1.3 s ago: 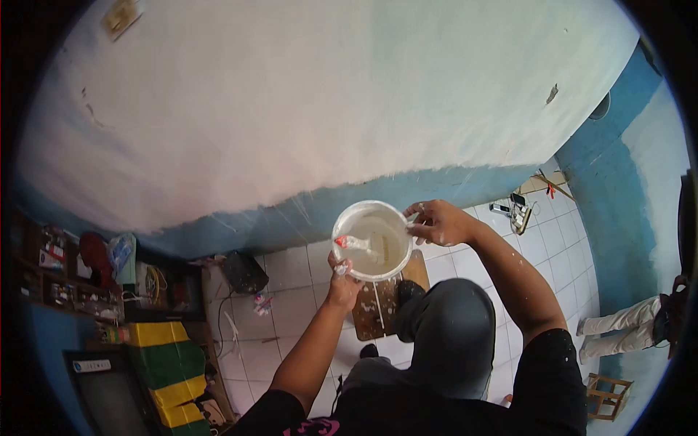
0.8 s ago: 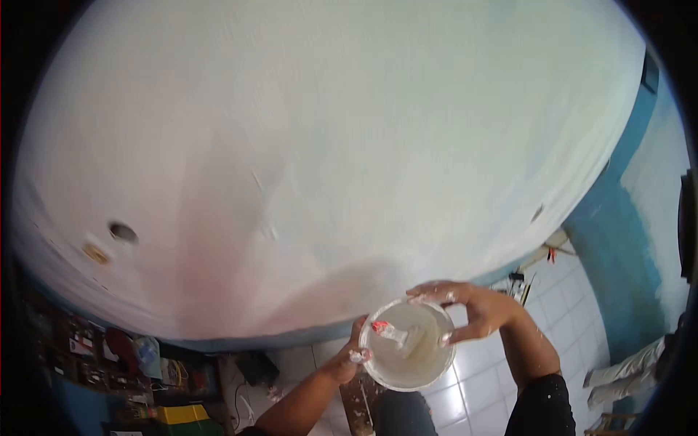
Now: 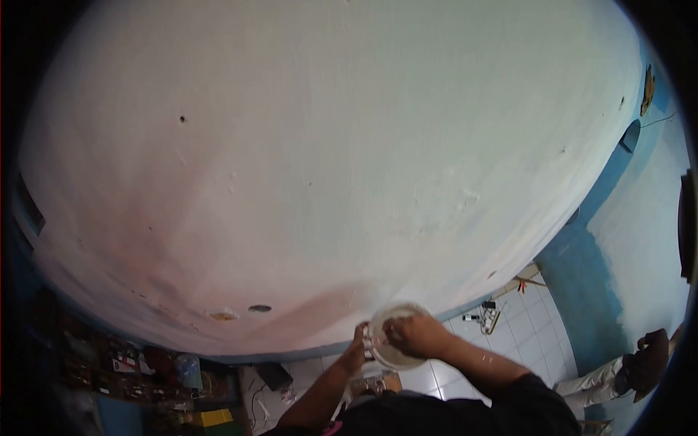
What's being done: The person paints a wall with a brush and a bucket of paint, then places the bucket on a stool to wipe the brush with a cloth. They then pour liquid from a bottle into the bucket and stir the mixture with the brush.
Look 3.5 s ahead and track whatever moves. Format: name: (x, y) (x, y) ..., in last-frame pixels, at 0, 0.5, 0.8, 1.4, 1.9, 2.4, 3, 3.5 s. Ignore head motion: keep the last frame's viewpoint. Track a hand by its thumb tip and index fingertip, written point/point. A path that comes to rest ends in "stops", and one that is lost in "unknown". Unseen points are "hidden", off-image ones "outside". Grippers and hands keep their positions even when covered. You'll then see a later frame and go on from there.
white paint bucket: (399, 336) (387, 323) (403, 316) (414, 295) (414, 300) (404, 317) (388, 329) (370, 327)
paintbrush with red-tipped handle: (393, 336) (381, 340) (400, 328) (424, 291) (408, 315) (398, 333) (387, 327) (413, 326)
left hand: (375, 339)/(370, 323) (357, 333)/(356, 308) (375, 326)/(367, 302) (395, 314)/(371, 285) (394, 317)/(375, 289) (380, 335)/(359, 301) (375, 355)/(342, 328) (358, 357)/(323, 330)
right hand: (390, 339)/(390, 331) (381, 349)/(374, 337) (407, 337)/(399, 325) (436, 299)/(427, 288) (416, 319)/(404, 317) (406, 335)/(390, 331) (393, 332)/(395, 326) (426, 331)/(423, 323)

